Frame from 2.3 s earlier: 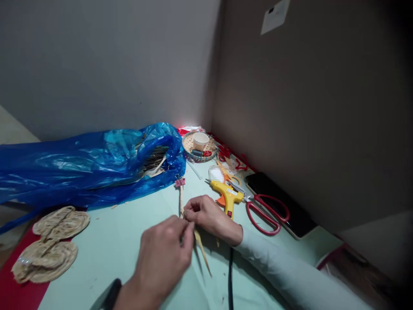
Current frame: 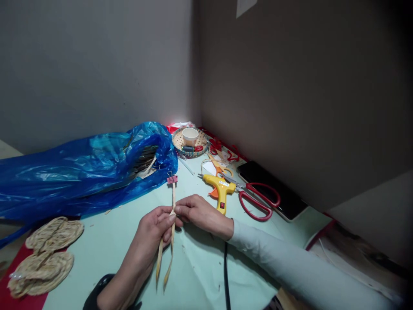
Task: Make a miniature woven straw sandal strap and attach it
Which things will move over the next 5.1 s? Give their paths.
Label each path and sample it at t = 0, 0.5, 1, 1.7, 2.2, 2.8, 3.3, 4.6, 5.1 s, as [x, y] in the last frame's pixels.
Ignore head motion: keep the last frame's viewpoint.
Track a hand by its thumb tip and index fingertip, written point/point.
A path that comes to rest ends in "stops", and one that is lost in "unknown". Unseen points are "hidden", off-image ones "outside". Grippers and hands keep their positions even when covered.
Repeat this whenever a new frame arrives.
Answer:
left hand: [181, 213]/[178, 220] [178, 227]/[182, 232] [173, 209]/[175, 213] [179, 217]/[180, 220] [181, 218]/[180, 222] [178, 227]/[178, 232] [171, 212]/[172, 214] [180, 222]/[176, 229] [180, 222]/[177, 224]
right hand: [177, 210]/[182, 224] [180, 212]/[185, 224] [178, 214]/[173, 227] [176, 247]/[172, 238] [177, 209]/[177, 217] [180, 215]/[186, 229] [176, 218]/[174, 230] [172, 251]/[173, 246] [175, 220]/[179, 233]

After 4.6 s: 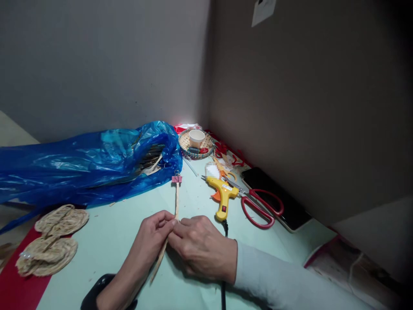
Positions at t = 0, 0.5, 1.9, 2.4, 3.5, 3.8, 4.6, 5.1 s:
left hand: [181, 221]/[177, 227] [181, 221]/[178, 222] [181, 232]/[184, 239] [176, 215]/[176, 223] [181, 221]/[181, 230] [181, 222]/[181, 225] [176, 233]/[180, 238] [171, 221]/[175, 223]
right hand: [171, 248]/[173, 244] [176, 218]/[180, 231] [182, 219]/[182, 225] [181, 219]/[178, 226] [174, 246]/[174, 246] [178, 220]/[178, 224] [184, 225]/[194, 233] [178, 222]/[177, 236]

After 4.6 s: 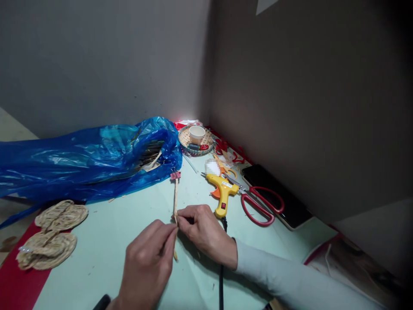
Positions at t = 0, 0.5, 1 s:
left hand: [175, 229]/[179, 235] [169, 217]/[174, 219] [182, 216]/[184, 215]
right hand: [182, 221]/[193, 229] [177, 219]/[175, 233] [180, 220]/[174, 232]

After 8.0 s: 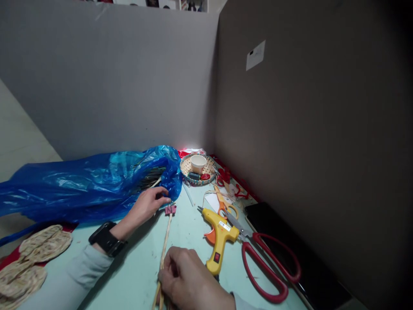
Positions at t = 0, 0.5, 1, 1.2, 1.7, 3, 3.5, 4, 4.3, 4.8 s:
braided straw strip: [163, 257] [164, 254] [165, 254] [155, 266] [170, 249] [147, 289] [130, 259] [152, 252] [149, 248] [159, 249]
right hand: [166, 275]/[161, 279] [168, 274]/[161, 277] [169, 275]/[163, 278] [168, 306]/outside [175, 269]/[184, 273] [147, 266]/[146, 271] [150, 288]/[169, 230] [156, 252]/[161, 258] [154, 263]/[159, 272] [169, 250]/[164, 268]

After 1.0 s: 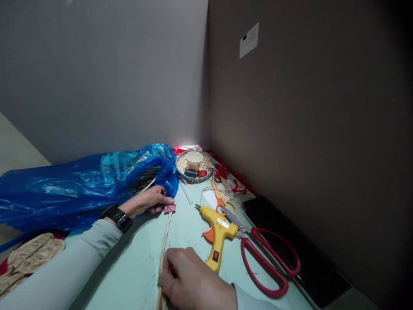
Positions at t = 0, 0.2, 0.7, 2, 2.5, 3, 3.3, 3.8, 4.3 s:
braided straw strip: [163, 257] [152, 271] [164, 254] [140, 300] [119, 269] [142, 261] [140, 256] [152, 256] [144, 265]
right hand: [167, 278]/[161, 281] outside [170, 275]/[180, 279] [140, 275]/[138, 281] [136, 308]/[159, 238] [146, 261]/[153, 266] [146, 272]/[151, 282] [162, 256]/[157, 277] [151, 255]/[159, 265]

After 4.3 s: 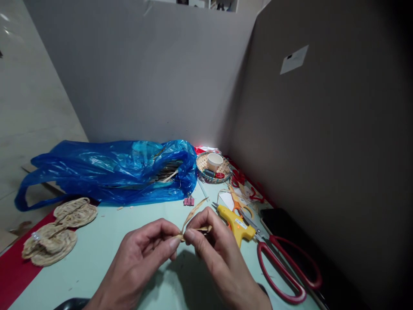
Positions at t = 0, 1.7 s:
right hand: [188, 229]/[192, 240] [242, 249]/[250, 256]

